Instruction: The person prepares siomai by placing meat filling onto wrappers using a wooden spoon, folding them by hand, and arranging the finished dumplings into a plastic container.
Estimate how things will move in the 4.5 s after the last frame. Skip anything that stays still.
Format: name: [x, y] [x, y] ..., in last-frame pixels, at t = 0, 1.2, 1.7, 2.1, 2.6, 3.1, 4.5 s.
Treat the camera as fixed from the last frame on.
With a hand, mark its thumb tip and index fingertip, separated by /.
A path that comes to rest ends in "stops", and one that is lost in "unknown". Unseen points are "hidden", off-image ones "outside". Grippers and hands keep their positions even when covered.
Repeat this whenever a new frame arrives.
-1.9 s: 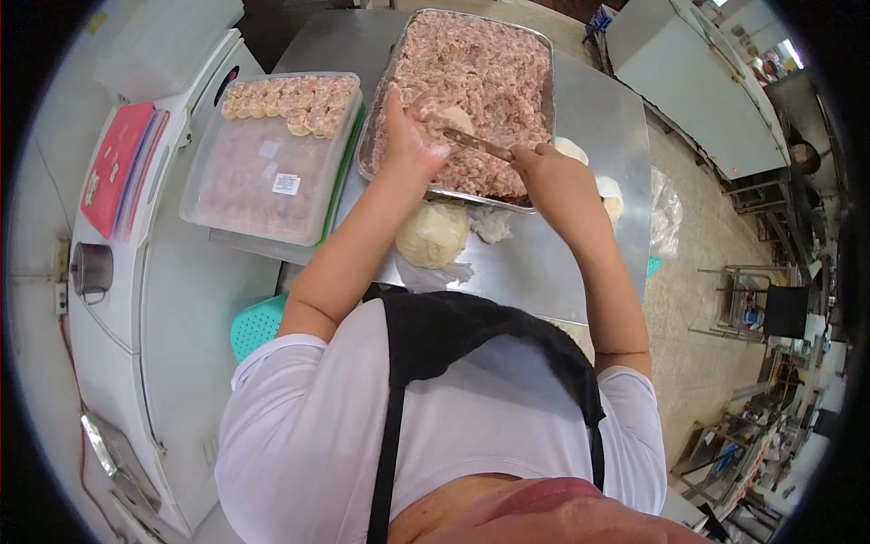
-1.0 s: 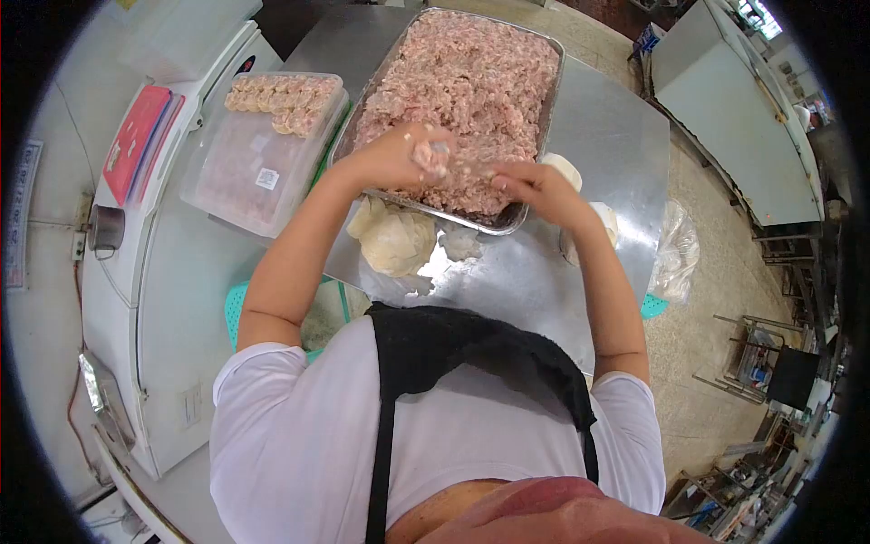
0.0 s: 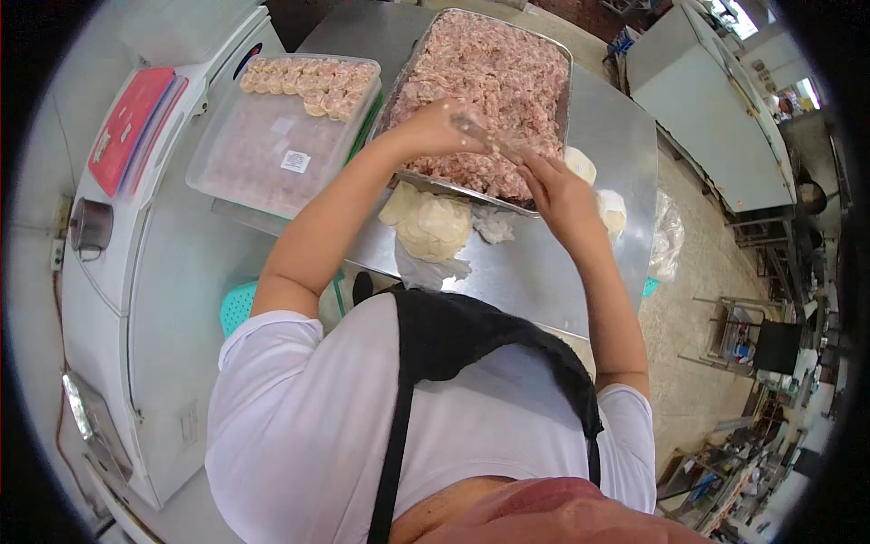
flat wooden spoon: [500, 147] [495, 191] [550, 192] [565, 159] hidden hidden [508, 137]
siomai wrapper with meat filling: [464, 126] [289, 104] [298, 102] stops
siomai wrapper with meat filling: hidden hidden hidden hidden [444, 208] [437, 208] [370, 163]
left hand: [487, 152]/[486, 119] [293, 110]/[286, 75] [353, 137]/[360, 109] [446, 226]/[449, 208] [452, 210]/[451, 205] [451, 204]/[451, 203] [368, 138]/[382, 139]
right hand: [527, 170]/[525, 148] [493, 217]/[484, 214] [568, 186]/[582, 196] [566, 158]/[579, 166] [524, 197]/[536, 200] [520, 203]/[526, 205] [516, 144]/[523, 156]

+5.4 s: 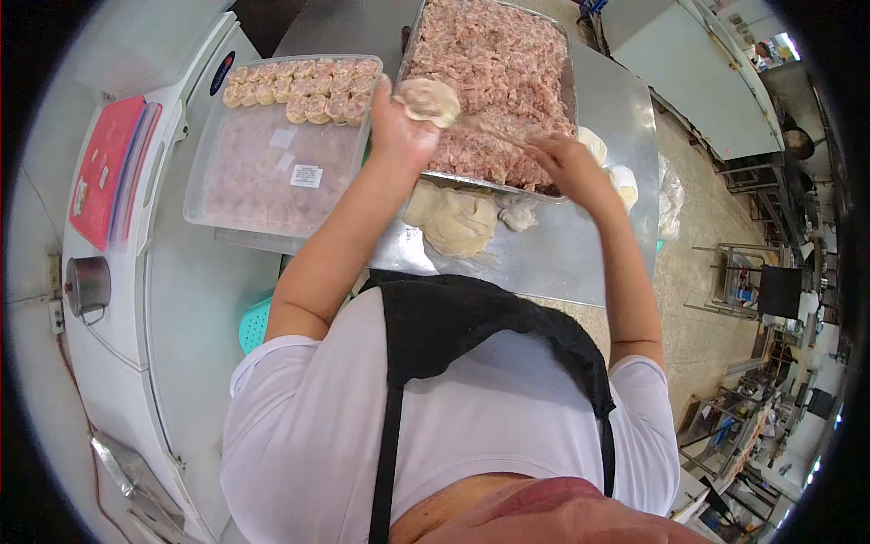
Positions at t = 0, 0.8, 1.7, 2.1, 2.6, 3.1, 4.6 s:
flat wooden spoon: [506, 139] [497, 133] [565, 113] [563, 159] [574, 156] [546, 168] [536, 190]
siomai wrapper with meat filling: [428, 102] [453, 124] [495, 94] [510, 143] [495, 126] [482, 145] [262, 110]
left hand: [380, 75]/[425, 68] [416, 90]/[452, 88] [523, 118]/[504, 73] [525, 164]/[530, 123] [520, 154]/[499, 118] [497, 176]/[484, 141] [291, 132]/[285, 82]
right hand: [533, 147]/[530, 138] [520, 150]/[514, 164] [595, 140]/[583, 133] [582, 172]/[568, 158] [589, 162]/[582, 150] [578, 189]/[571, 168] [561, 199]/[578, 210]

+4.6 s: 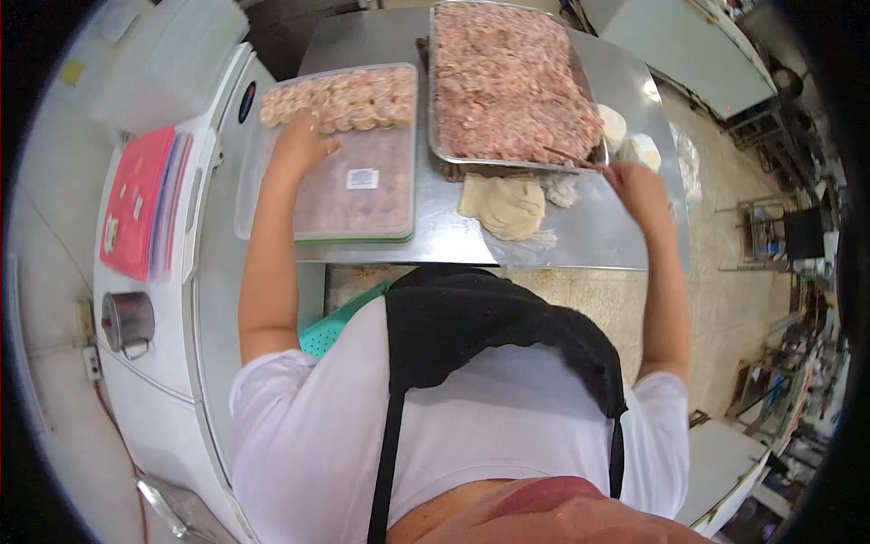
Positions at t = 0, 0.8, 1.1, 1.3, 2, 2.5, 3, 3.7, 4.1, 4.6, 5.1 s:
flat wooden spoon: [579, 160] [585, 116] [575, 95] [568, 110] [556, 97] [548, 88] [565, 98] [547, 108] [597, 125] [573, 108] [546, 91]
siomai wrapper with meat filling: [307, 121] [326, 121] stops
siomai wrapper with meat filling: hidden [534, 185] [525, 174] [511, 162] [436, 119] [447, 148] [444, 131] [484, 97] [495, 143] [513, 136] [521, 85]
left hand: [342, 138]/[329, 91] [535, 190]/[528, 182] [524, 170]/[525, 170] [515, 160]/[509, 153] [415, 106]/[434, 98] [430, 149]/[439, 130] [435, 131]/[429, 115] [477, 90]/[484, 85] [465, 109]/[508, 94] [513, 134]/[511, 123] [487, 52]/[519, 55]
right hand: [603, 163]/[618, 172] [608, 124]/[606, 124] [586, 97]/[587, 100] [585, 114]/[585, 117] [538, 134]/[544, 140] [566, 93]/[567, 96] [579, 102]/[580, 104] [556, 104]/[550, 121] [594, 103]/[585, 118] [557, 138]/[558, 142] [562, 103]/[557, 110]

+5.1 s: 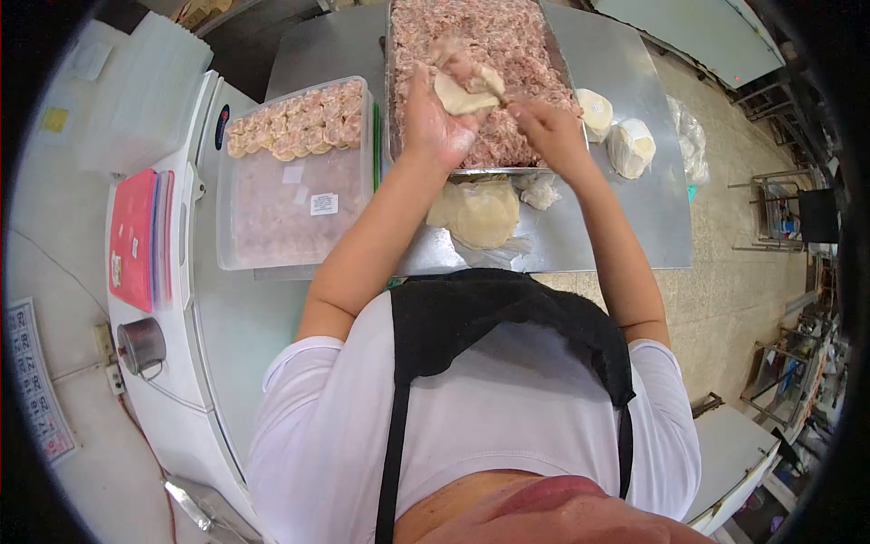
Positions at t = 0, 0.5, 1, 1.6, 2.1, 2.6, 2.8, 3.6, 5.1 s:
flat wooden spoon: [495, 92] [512, 105] [526, 109] [521, 113] [540, 96] [559, 88] [536, 115] [550, 114] [546, 126]
siomai wrapper with meat filling: [466, 90] [443, 99] [406, 99] [467, 114] [464, 106] [491, 94] [497, 111] [504, 116] [501, 124]
left hand: [419, 60]/[463, 54] [383, 70]/[437, 61] [431, 103]/[406, 75] [503, 121]/[485, 94] [498, 121]/[466, 101] [525, 112]/[495, 71] [520, 123]/[496, 92] [532, 132]/[512, 106] [538, 147]/[504, 110]
right hand: [513, 105]/[512, 111] [550, 116]/[549, 102] [545, 106]/[556, 113] [555, 113]/[539, 108] [574, 100]/[567, 90] [594, 97]/[581, 89] [572, 115]/[557, 108] [586, 114]/[572, 101] [588, 131]/[577, 116]

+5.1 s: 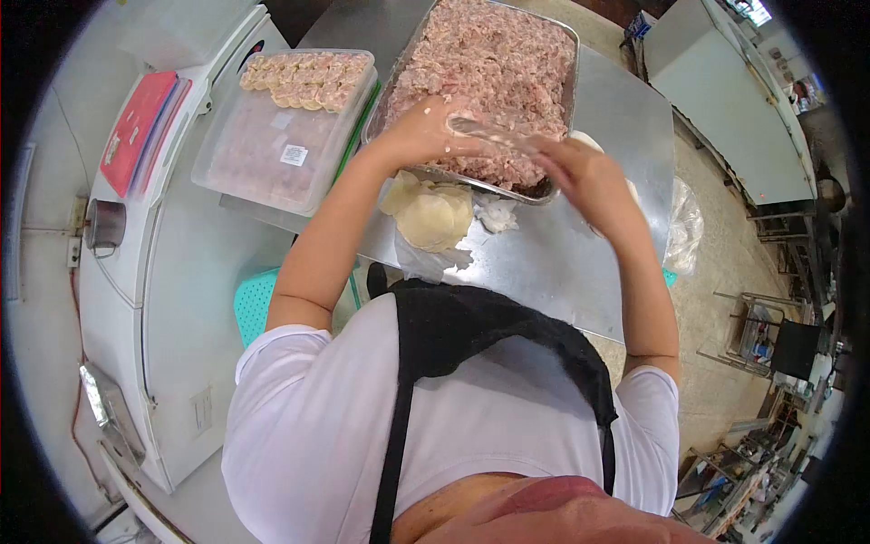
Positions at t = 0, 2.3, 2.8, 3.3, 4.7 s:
flat wooden spoon: [503, 139] hidden hidden hidden [667, 124]

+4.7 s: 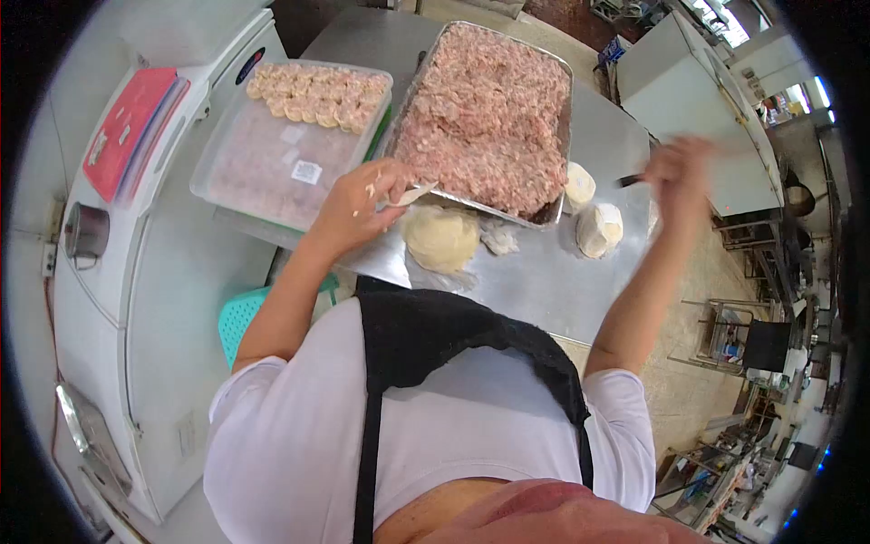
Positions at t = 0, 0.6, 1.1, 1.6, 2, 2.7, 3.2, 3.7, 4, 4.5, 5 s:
flat wooden spoon: [666, 169] [490, 108] [524, 134] [513, 151] [506, 158] [493, 171] [525, 177] [525, 175] [558, 168] [539, 197] [569, 193]
siomai wrapper with meat filling: [412, 194] [346, 195] [408, 206] [399, 195] [419, 172] [463, 136] [470, 156] [495, 156] [504, 142] [504, 182] [506, 179]
left hand: [402, 203]/[397, 184] [343, 176]/[358, 169] [409, 191]/[422, 182] [401, 183]/[405, 165] [412, 147]/[425, 143] [426, 96]/[468, 100] [430, 111]/[474, 120] [466, 106]/[499, 115] [524, 154]/[514, 116] [516, 197]/[506, 156] [517, 203]/[500, 158]
right hand: [687, 162]/[674, 168] [490, 104]/[508, 110] [536, 136]/[549, 142] [528, 148]/[539, 150] [486, 158]/[501, 170] [498, 175]/[496, 183] [540, 190]/[542, 183] [559, 202]/[558, 185] [581, 191]/[570, 198] [566, 211]/[558, 198] [582, 205]/[578, 196]

